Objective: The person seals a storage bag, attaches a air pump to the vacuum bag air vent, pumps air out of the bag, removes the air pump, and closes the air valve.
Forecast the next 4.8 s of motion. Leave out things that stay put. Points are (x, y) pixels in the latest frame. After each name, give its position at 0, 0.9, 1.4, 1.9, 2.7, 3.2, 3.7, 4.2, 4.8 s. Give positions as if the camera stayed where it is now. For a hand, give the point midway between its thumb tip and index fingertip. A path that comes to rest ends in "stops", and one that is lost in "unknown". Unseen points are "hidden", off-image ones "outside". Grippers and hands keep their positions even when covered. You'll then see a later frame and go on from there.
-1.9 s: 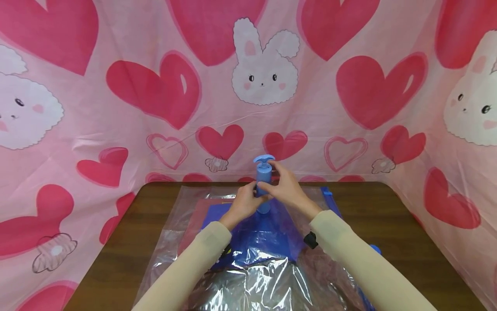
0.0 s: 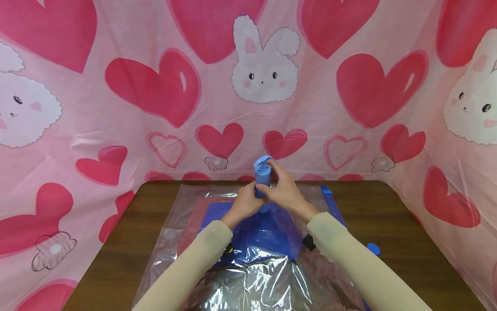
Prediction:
right hand: (260, 175) (258, 177) (260, 178) (261, 176) (259, 176) (258, 178) (264, 160) (260, 161) (262, 147)

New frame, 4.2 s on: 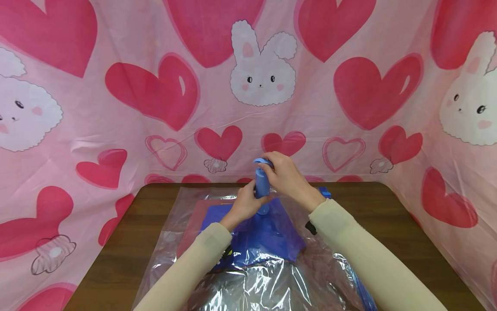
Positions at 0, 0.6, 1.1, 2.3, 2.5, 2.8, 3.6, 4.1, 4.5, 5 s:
right hand: (259, 163) (260, 149) (261, 116) (262, 139) (259, 160) (260, 165) (258, 121) (260, 166) (259, 148) (260, 126)

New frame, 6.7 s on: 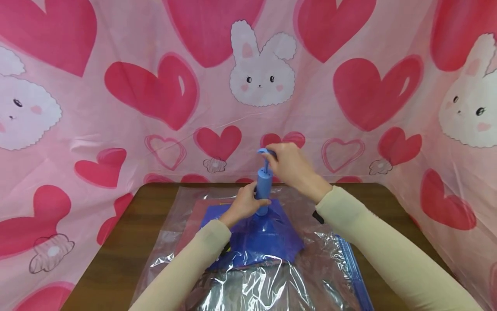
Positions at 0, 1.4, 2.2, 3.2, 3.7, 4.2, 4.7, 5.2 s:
right hand: (263, 156) (268, 112) (261, 168) (263, 146) (261, 167) (264, 113) (261, 166) (261, 146)

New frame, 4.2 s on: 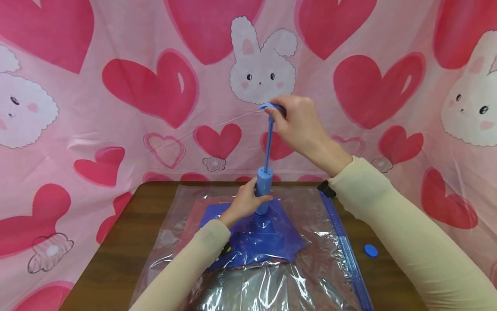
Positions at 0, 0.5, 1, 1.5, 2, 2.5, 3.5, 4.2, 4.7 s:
right hand: (266, 109) (262, 163) (263, 142) (261, 134) (261, 162) (264, 109) (259, 128) (261, 165) (262, 137)

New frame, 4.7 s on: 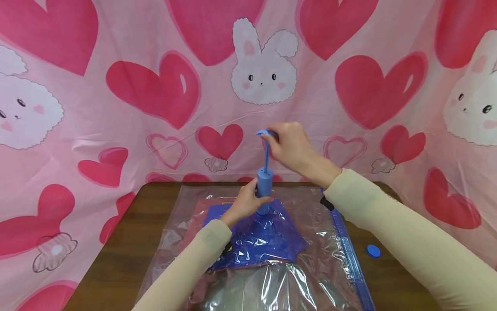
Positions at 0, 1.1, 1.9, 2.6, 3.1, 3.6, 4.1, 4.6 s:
right hand: (263, 137) (264, 154) (262, 140) (263, 158) (264, 120) (261, 157) (261, 167) (262, 157)

